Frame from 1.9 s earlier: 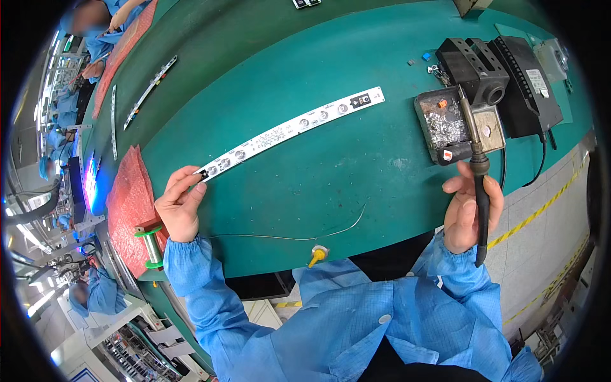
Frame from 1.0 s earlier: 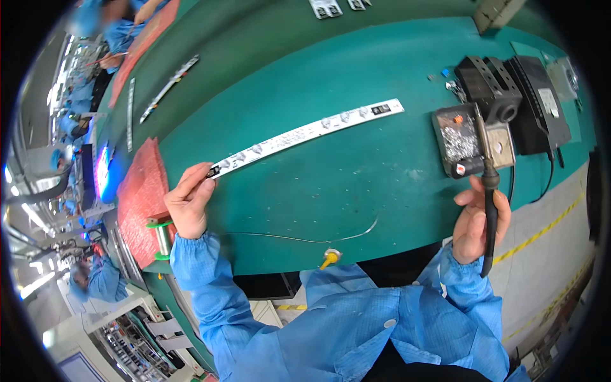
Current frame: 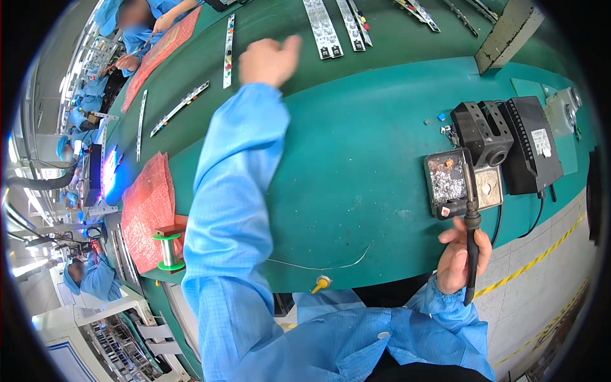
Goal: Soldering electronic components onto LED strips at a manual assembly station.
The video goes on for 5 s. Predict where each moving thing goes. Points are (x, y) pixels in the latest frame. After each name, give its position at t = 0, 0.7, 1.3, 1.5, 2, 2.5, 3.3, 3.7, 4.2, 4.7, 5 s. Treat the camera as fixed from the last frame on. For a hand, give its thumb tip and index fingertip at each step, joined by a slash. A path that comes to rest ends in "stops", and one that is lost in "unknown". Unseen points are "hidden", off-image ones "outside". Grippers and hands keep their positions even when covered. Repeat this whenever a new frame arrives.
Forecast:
soldering iron with black handle: (473, 224) (473, 225) (477, 225) (480, 224) (481, 222) (470, 223) (429, 192) (426, 197) (424, 201) (427, 209) (437, 222)
white LED circuit strip: (317, 27) (299, 21) (318, 234) (315, 240) (315, 246) (312, 245) (312, 225) (319, 224) (322, 223) (323, 223) (326, 229)
white LED circuit strip: (328, 26) (309, 18) (323, 226) (327, 227) (328, 231) (326, 230) (311, 213) (319, 214) (324, 200) (326, 205) (326, 205)
left hand: (293, 43)/(279, 53) (295, 42)/(290, 44) (241, 237)/(242, 222) (240, 230)/(241, 219) (236, 232)/(237, 218) (233, 230)/(234, 216) (251, 218)/(253, 214) (248, 219)/(250, 214) (246, 205)/(247, 196) (241, 220)/(237, 218) (238, 233)/(235, 226)
right hand: (460, 260)/(479, 227) (460, 259)/(479, 227) (460, 252)/(483, 224) (462, 254)/(486, 225) (464, 255)/(493, 223) (441, 247)/(481, 219) (416, 211)/(418, 188) (412, 216)/(417, 192) (414, 213)/(414, 193) (413, 226)/(417, 207) (421, 232)/(426, 220)

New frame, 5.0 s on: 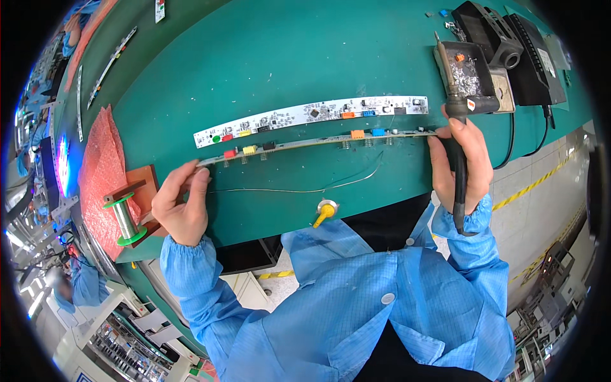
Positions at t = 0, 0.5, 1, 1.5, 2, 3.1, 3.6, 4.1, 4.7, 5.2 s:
soldering iron with black handle: (457, 122) (450, 137) (461, 135) (468, 132) (474, 159) (469, 147) (477, 128) (463, 110) stops
thin silver solder wire: (282, 190) (282, 190) (282, 190) (253, 195) (277, 193) (280, 189) (258, 174) (196, 170) stops
left hand: (201, 172)/(196, 164) (202, 177)/(200, 171) (323, 202)/(329, 182) (374, 200)/(378, 191) (385, 175)/(382, 173) (386, 170)/(379, 176) (371, 157)/(374, 153) (368, 123)/(366, 124) (365, 124)/(366, 124) (365, 128)/(368, 127)
right hand: (436, 138)/(449, 117) (432, 151)/(445, 137) (433, 155)/(454, 136) (446, 155)/(467, 128) (494, 176)/(479, 150) (486, 153)/(467, 135) (493, 135)/(475, 113) (475, 111)/(458, 96) stops

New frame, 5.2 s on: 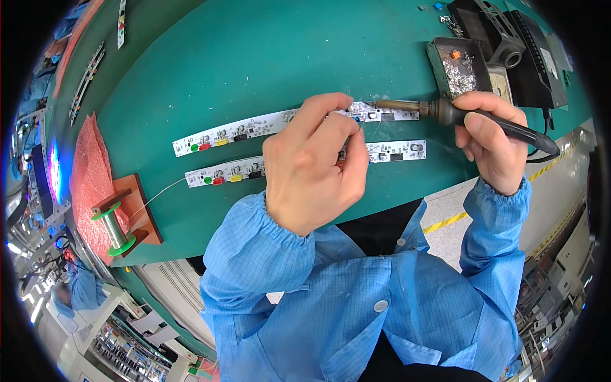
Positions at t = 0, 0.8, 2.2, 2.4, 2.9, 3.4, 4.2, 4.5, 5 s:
soldering iron with black handle: (458, 115) (487, 144) (372, 196) (371, 191) (372, 189) (378, 191) (478, 150) (456, 140) (461, 180)
white LED circuit strip: (255, 167) (255, 167) (255, 167) (255, 167) (255, 167) (255, 167) (255, 167) (288, 159) (316, 159)
thin silver solder wire: (172, 184) (270, 208) (186, 180) (187, 179) (183, 175) (181, 173) (259, 218) stops
left hand: (349, 134)/(351, 133) (255, 217)/(252, 224) (307, 141)/(300, 139) (305, 138)/(300, 137) (307, 136)/(304, 135) (307, 139)/(304, 138) (180, 182)/(174, 177) (189, 170)/(184, 163) (201, 177)/(197, 183)
right hand: (470, 117)/(453, 98) (475, 159)/(486, 136) (368, 200)/(357, 190) (369, 195)/(356, 185) (370, 193)/(358, 180) (371, 192)/(364, 179) (455, 168)/(477, 141) (425, 159)/(448, 130) (441, 217)/(460, 185)

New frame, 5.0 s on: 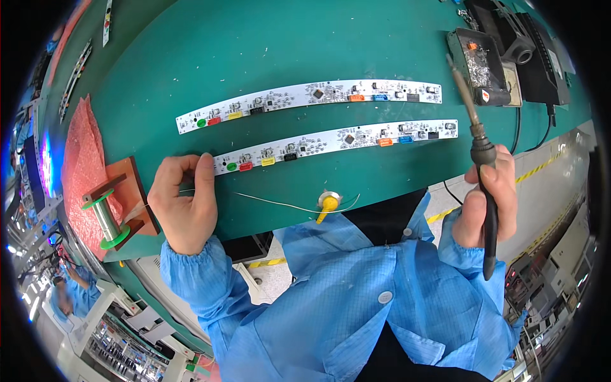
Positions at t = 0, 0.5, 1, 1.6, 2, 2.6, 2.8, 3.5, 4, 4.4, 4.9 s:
soldering iron with black handle: (485, 162) (472, 195) (466, 195) (482, 167) (479, 164) (522, 175) (506, 145) (449, 209) (460, 218) (471, 132) (501, 153)
white LED circuit strip: (329, 141) (332, 142) (331, 145) (334, 145) (333, 145) (332, 144) (333, 144) (332, 145) (333, 143) (338, 141) (358, 152)
left hand: (206, 158)/(200, 164) (213, 163)/(202, 168) (212, 165)/(200, 169) (215, 164)/(202, 169) (215, 164)/(202, 169) (215, 164)/(202, 169) (215, 163)/(202, 168) (214, 163)/(200, 169) (215, 163)/(201, 169) (215, 164)/(202, 168) (176, 177)/(172, 161)
right hand: (466, 198)/(484, 167) (467, 223)/(469, 203) (461, 223)/(465, 209) (481, 194)/(480, 183) (479, 189)/(476, 180) (515, 214)/(526, 182) (503, 173)/(511, 146) (444, 229)/(445, 213) (456, 240)/(459, 220) (447, 151)/(467, 130) (454, 152)/(499, 160)

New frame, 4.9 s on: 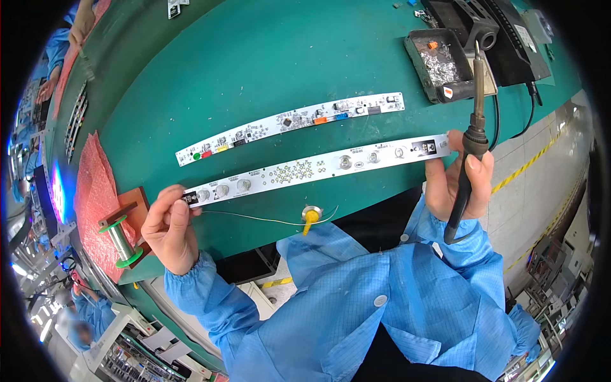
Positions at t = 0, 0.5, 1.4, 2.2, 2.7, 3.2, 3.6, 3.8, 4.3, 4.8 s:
soldering iron with black handle: (475, 145) (453, 123) (464, 113) (458, 124) (459, 120) (453, 119) (436, 103) (444, 106) (458, 121) (462, 113)
white LED circuit strip: (310, 169) (304, 165) (318, 157) (90, 57) (108, 59) stops
white LED circuit strip: (286, 122) (286, 122) (286, 122) (286, 122) (286, 122) (286, 122) (287, 124) (294, 131) (301, 151) (294, 151)
thin silver solder wire: (253, 218) (253, 218) (253, 218) (253, 218) (253, 218) (237, 216) (251, 217) stops
left hand: (180, 202)/(176, 189) (177, 204)/(173, 192) (191, 216)/(182, 202) (63, 118)/(66, 113) (248, 158)/(248, 134) (346, 228)/(340, 218) (180, 164)/(172, 158) (182, 168)/(180, 164) (167, 196)/(165, 181) (183, 209)/(170, 186)
right hand: (430, 153)/(467, 152) (419, 158)/(455, 122) (444, 138)/(466, 104) (442, 152)/(461, 114) (441, 146)/(460, 111) (433, 145)/(455, 110) (416, 121)/(423, 89) (419, 121)/(432, 94) (424, 145)/(457, 116) (434, 137)/(462, 104)

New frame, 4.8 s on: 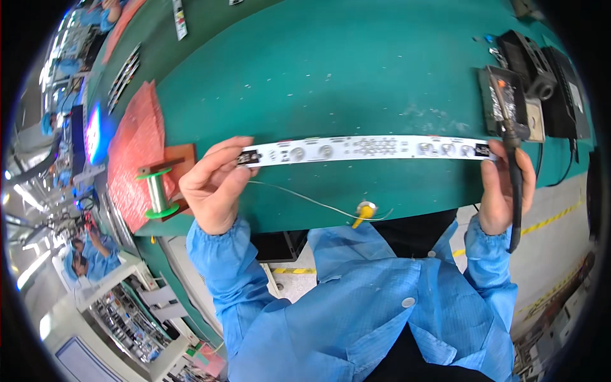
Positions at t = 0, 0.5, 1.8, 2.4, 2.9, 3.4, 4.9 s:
soldering iron with black handle: (513, 153) (511, 151) (491, 160) (490, 157) (493, 153) hidden (496, 155)
white LED circuit strip: (368, 147) (338, 123) (185, 4) stops
white LED circuit strip: hidden hidden outside outside (357, 86) stops
white LED circuit strip: hidden hidden outside outside (342, 68) (330, 36) (323, 37)
white LED circuit strip: hidden hidden hidden outside (349, 76) (337, 39) (331, 57)
left hand: (242, 174)/(236, 149) (192, 136)/(203, 127) outside outside (324, 100)/(325, 70) (317, 55)/(309, 46) (314, 61)/(315, 53)
right hand: (485, 168)/(515, 145) (496, 167)/(515, 142) (473, 184)/(494, 157) (472, 174)/(492, 151) (477, 160)/(491, 138) unknown

